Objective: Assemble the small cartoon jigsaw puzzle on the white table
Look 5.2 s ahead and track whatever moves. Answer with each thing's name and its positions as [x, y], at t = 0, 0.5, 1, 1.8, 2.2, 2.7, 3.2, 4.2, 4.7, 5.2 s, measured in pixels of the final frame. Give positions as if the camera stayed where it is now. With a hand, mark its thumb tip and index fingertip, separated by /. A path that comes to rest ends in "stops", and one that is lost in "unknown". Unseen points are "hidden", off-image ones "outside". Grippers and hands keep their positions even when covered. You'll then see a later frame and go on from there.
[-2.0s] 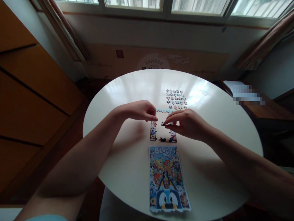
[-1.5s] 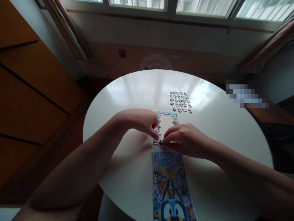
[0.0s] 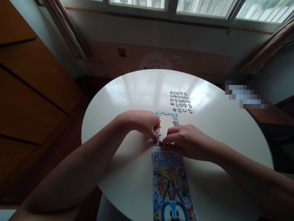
left hand: [158, 143]/[149, 135] [163, 144]/[152, 137] [162, 145]/[152, 137] [162, 145]/[154, 139] [164, 129]/[152, 124] [157, 111]/[148, 113] [158, 113]/[148, 113] [147, 94]/[141, 100] [159, 114]/[147, 115] [161, 143]/[145, 140]
right hand: [166, 148]/[163, 147] [172, 149]/[170, 151] [172, 148]/[170, 151] [178, 135]/[175, 138] [182, 131]/[178, 135] [181, 118]/[174, 118] [179, 117]/[171, 117] [179, 118]/[184, 122] [179, 140]/[195, 140] [175, 142]/[194, 142]

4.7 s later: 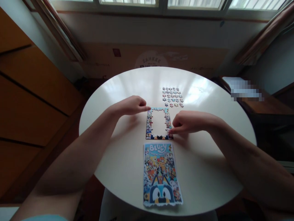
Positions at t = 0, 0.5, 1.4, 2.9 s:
left hand: [150, 109]/[139, 111] [152, 136]/[136, 135] [151, 134]/[135, 134] [138, 96]/[136, 99]
right hand: [169, 132]/[184, 131] [165, 134]/[183, 134] [164, 134]/[178, 134] [191, 89]/[187, 99]

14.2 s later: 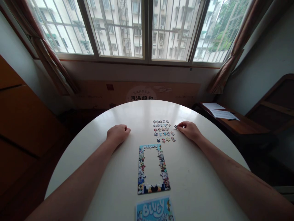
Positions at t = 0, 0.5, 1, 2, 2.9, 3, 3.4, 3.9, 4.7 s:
light blue jigsaw piece: [176, 127] [177, 127] [162, 136] [159, 140] [156, 149] [155, 150] [156, 149] [157, 150] [157, 148]
left hand: [127, 130]/[126, 134] [128, 130]/[126, 134] [155, 136]/[156, 137] [160, 141]/[159, 145] [151, 147]/[155, 148] stops
right hand: [178, 127]/[178, 128] [180, 127]/[179, 128] [166, 136]/[165, 138] [161, 143]/[159, 141] [157, 151]/[155, 152] [157, 151]/[155, 152] [159, 151]/[155, 152] [163, 146]/[159, 147] [161, 150]/[157, 152]

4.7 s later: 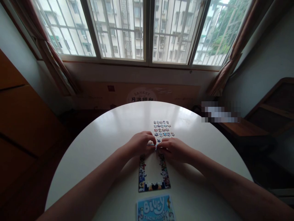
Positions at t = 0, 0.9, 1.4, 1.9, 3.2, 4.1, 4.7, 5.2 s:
left hand: [154, 148]/[156, 147] [153, 146]/[159, 150] [152, 145]/[159, 150] [148, 140]/[155, 143] [134, 131]/[137, 130] stops
right hand: [162, 150]/[157, 152] [182, 123]/[180, 123] [181, 123]/[179, 124] [179, 123]/[177, 124] [179, 127]/[176, 127] [159, 126]/[158, 126] [159, 128]/[157, 128] [157, 128]/[157, 128]

